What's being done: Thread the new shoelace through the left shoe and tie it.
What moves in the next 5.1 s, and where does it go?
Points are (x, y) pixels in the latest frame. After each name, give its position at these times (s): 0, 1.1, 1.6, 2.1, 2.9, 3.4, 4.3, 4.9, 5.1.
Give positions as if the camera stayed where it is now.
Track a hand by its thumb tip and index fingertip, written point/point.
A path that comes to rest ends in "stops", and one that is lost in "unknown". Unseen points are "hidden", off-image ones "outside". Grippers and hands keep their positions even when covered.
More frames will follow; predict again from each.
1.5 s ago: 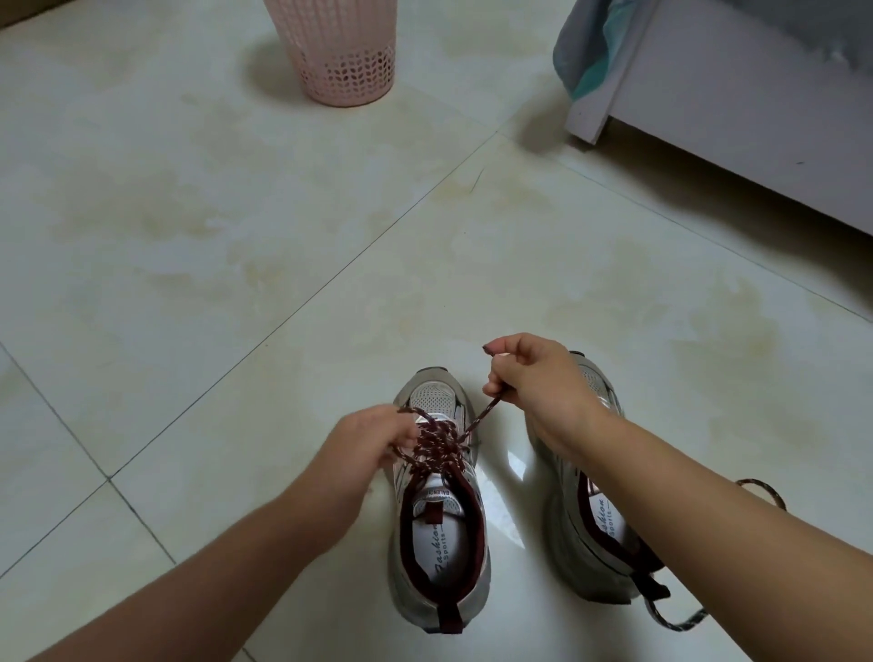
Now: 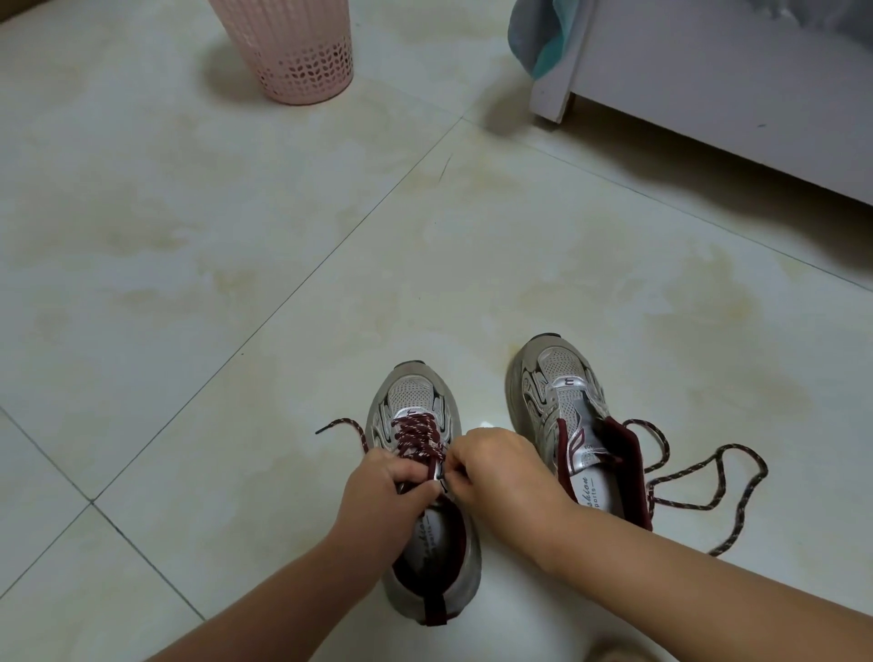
left hand: (438, 481)/(441, 489) (419, 476)/(415, 488) (413, 433)/(414, 444) (394, 456)/(390, 453) (366, 454)/(354, 460) (384, 470)/(391, 465) (415, 508)/(400, 475) (419, 466)/(407, 466) (409, 462)/(398, 475)
right hand: (444, 447)/(445, 446) (444, 489)/(474, 495) (418, 474)/(450, 443) (451, 422)/(459, 356) (421, 401)/(435, 375) (397, 473)/(393, 464) (403, 475)/(405, 485) (414, 425)/(421, 440) (415, 442)/(452, 419)

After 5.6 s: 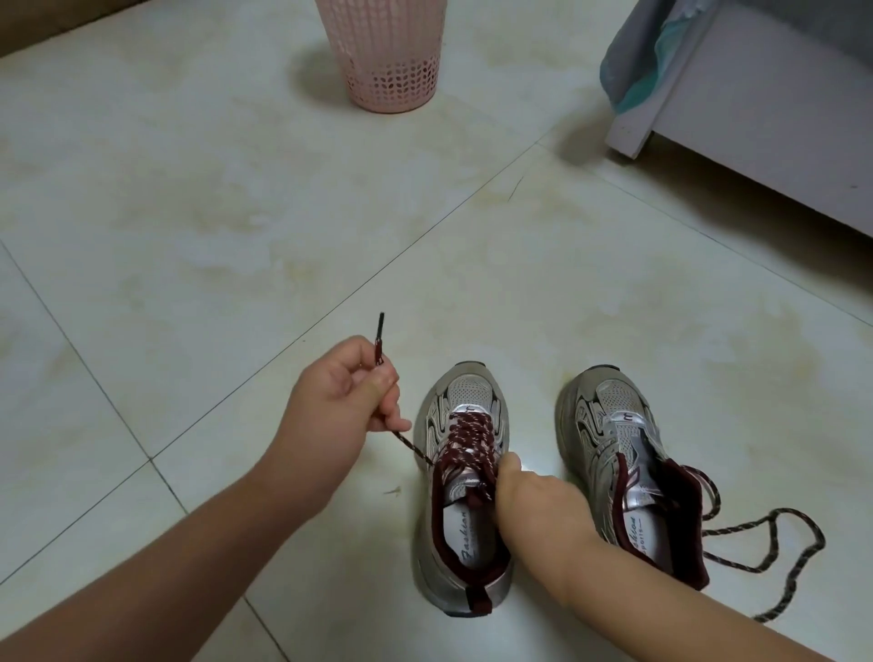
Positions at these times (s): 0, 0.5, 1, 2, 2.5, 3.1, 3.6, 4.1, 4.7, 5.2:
maroon speckled shoelace: (461, 444) (468, 444) (468, 450) (467, 466) (463, 466) (468, 473) (462, 466) (461, 467) (470, 482) (463, 470)
left hand: (386, 365)/(386, 386) (439, 407)/(436, 395) (447, 417)/(445, 432) (453, 432)/(449, 435) (437, 437)/(440, 440) (448, 437)/(452, 453) (417, 456)/(423, 463) (436, 447)/(455, 462) (462, 443)/(458, 438) (446, 449)/(442, 460)
right hand: (516, 481)/(506, 466) (487, 409)/(481, 407) (495, 411)/(496, 425) (466, 422)/(474, 422) (485, 431)/(480, 432) (476, 435)/(467, 432) (493, 441)/(495, 454) (473, 444)/(462, 453) (485, 452)/(475, 463) (473, 446)/(486, 459)

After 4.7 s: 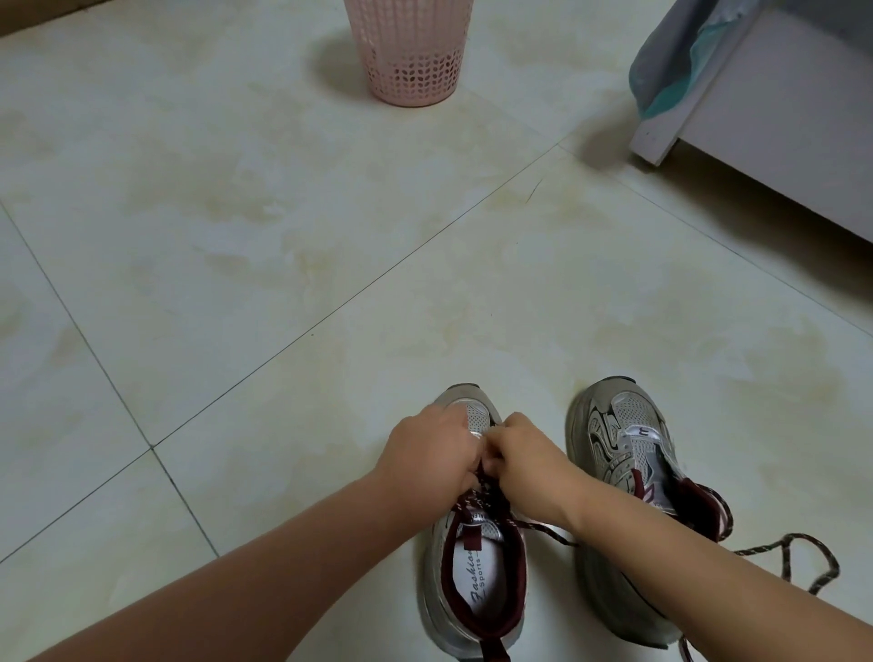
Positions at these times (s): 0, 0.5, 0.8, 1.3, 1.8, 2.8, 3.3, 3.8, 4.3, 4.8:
grey sneaker with maroon lining: (472, 523) (472, 523) (472, 523) (472, 523) (472, 523) (472, 523) (472, 523) (472, 523) (472, 523) (492, 526)
maroon speckled shoelace: (479, 491) (473, 479) (470, 478) (473, 487) (472, 476) (475, 472) (475, 473) (479, 470) (476, 467) (488, 462)
left hand: (473, 450)/(468, 445) (456, 456)/(452, 467) (440, 459)/(443, 470) (482, 477)/(480, 468) (437, 476)/(444, 480) (470, 464)/(466, 468) (438, 468)/(450, 484) (476, 467)/(460, 482) (455, 469)/(442, 465) (490, 479)/(474, 517)
right hand: (495, 460)/(485, 472) (484, 454)/(497, 468) (511, 453)/(514, 470) (468, 465)/(471, 466) (514, 468)/(517, 479) (480, 469)/(490, 466) (517, 471)/(519, 479) (487, 463)/(500, 476) (504, 471)/(528, 460) (527, 478)/(549, 517)

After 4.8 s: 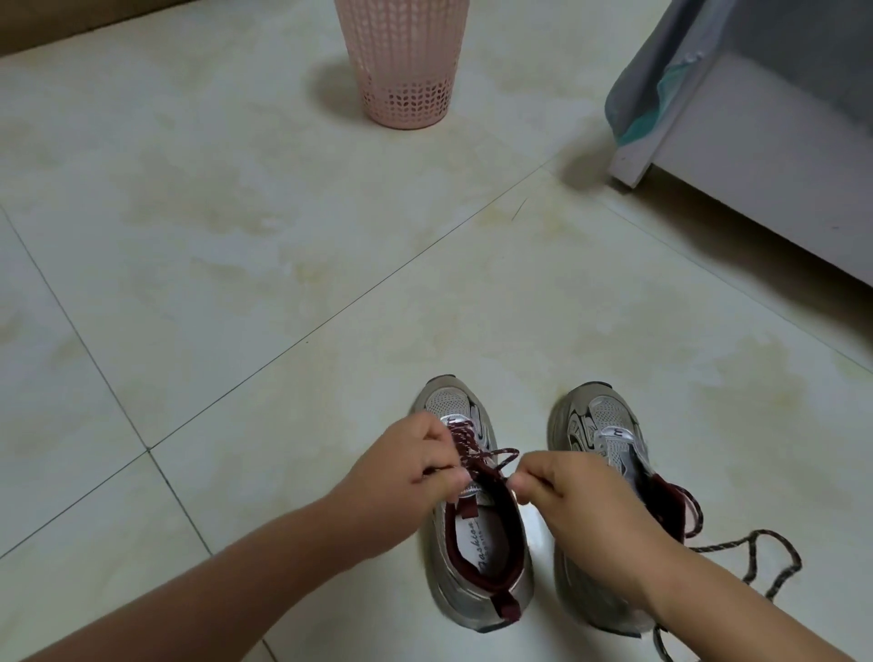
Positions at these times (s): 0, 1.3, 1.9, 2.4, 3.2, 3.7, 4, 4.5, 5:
grey sneaker with maroon lining: (471, 502) (464, 589) stops
maroon speckled shoelace: (471, 455) (473, 492) (472, 496) (461, 508) (463, 505) (466, 502) (466, 500) (462, 497) (469, 504)
left hand: (472, 469)/(458, 504) (502, 446)/(524, 467) (495, 443)/(496, 469) (484, 440)/(485, 459) (424, 482)/(408, 501) (438, 475)/(406, 495) (461, 490)/(456, 499) (440, 483)/(442, 498) (465, 480)/(470, 489)
right hand: (506, 469)/(526, 504) (456, 528)/(457, 492) (480, 472)/(460, 498) (463, 479)/(475, 519) (549, 483)/(560, 520) (519, 523)/(543, 487) (479, 513)/(516, 547) (500, 496)/(504, 507) (470, 505)/(467, 518)

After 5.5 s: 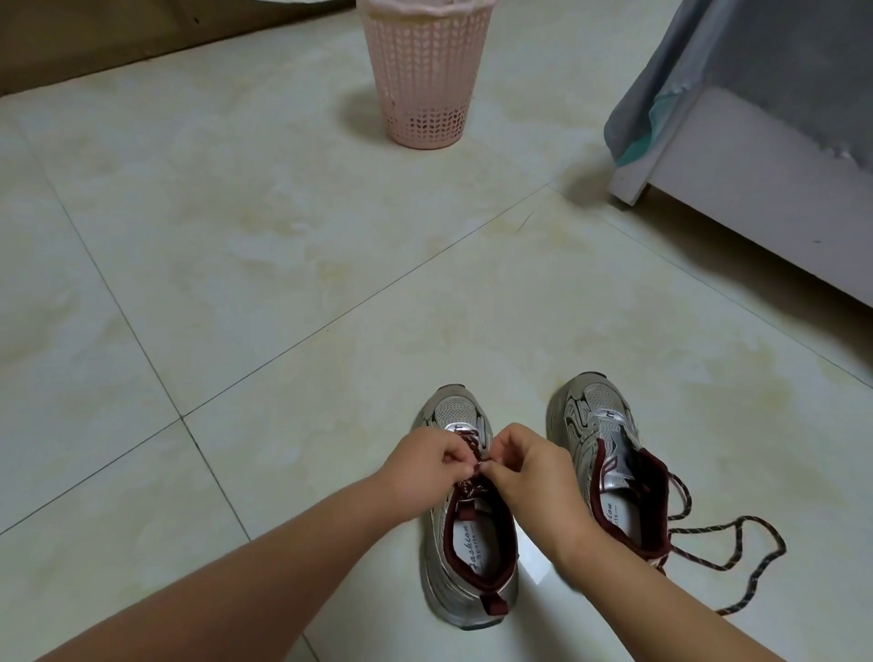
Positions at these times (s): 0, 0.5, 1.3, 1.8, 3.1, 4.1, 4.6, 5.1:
grey sneaker with maroon lining: (465, 508) (465, 508) (465, 508) (465, 508) (476, 494) stops
maroon speckled shoelace: (472, 465) (470, 471) (466, 465) (467, 467) (475, 453) stops
left hand: (470, 462)/(477, 462) (476, 456)/(482, 458) (425, 424)/(430, 429) (442, 435)/(422, 471) (478, 445)/(479, 438) (471, 446)/(476, 444) (469, 449)/(477, 456) (467, 445)/(474, 439)
right hand: (480, 464)/(490, 468) (474, 455)/(481, 458) (488, 492)/(501, 483) (495, 487)/(502, 478) (484, 438)/(484, 434) (480, 456)/(493, 454) (478, 462)/(482, 459) (510, 485)/(515, 477)

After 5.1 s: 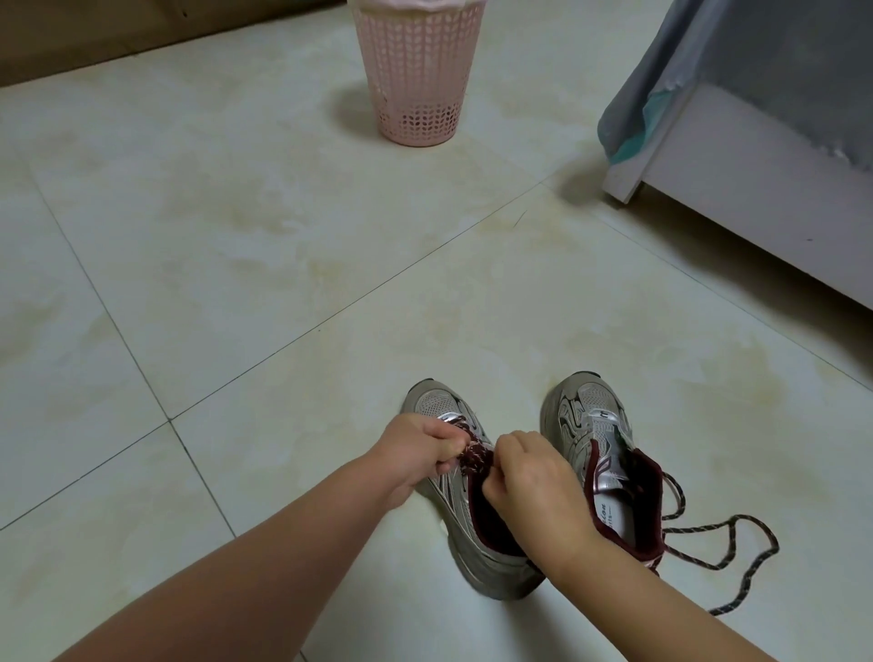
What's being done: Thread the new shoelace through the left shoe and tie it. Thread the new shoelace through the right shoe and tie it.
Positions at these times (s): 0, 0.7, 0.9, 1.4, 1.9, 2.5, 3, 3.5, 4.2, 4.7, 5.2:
grey sneaker with maroon lining: (468, 491) (473, 487) (465, 486) (368, 437) stops
grey sneaker with maroon lining: (603, 479) (603, 479) (603, 479) (603, 479) (603, 479) (594, 488) (527, 499) stops
maroon speckled shoelace: (471, 452) (471, 456) (464, 455) (361, 404) stops
maroon speckled shoelace: (726, 546) (726, 546) (726, 546) (726, 546) (702, 566) (674, 555) (682, 526) (565, 316) (566, 345) (491, 292) (521, 369)
left hand: (460, 447)/(467, 441) (446, 448)/(442, 441) (480, 499)/(453, 485) (350, 425)/(348, 402) (461, 435)/(468, 419) (603, 546)/(591, 521) (629, 461)/(615, 395) (439, 222)/(461, 242) (539, 325)/(549, 356) (451, 227)/(472, 257) (536, 392)/(538, 404)
right hand: (504, 486)/(508, 479) (516, 479)/(516, 445) (530, 473)/(514, 461) (505, 493)/(484, 489) (757, 561)/(736, 535) (688, 570)/(693, 575) (633, 440)/(645, 450) (686, 437)/(675, 455) (602, 378)/(604, 393) (610, 454)/(606, 466) (585, 437)/(581, 430)

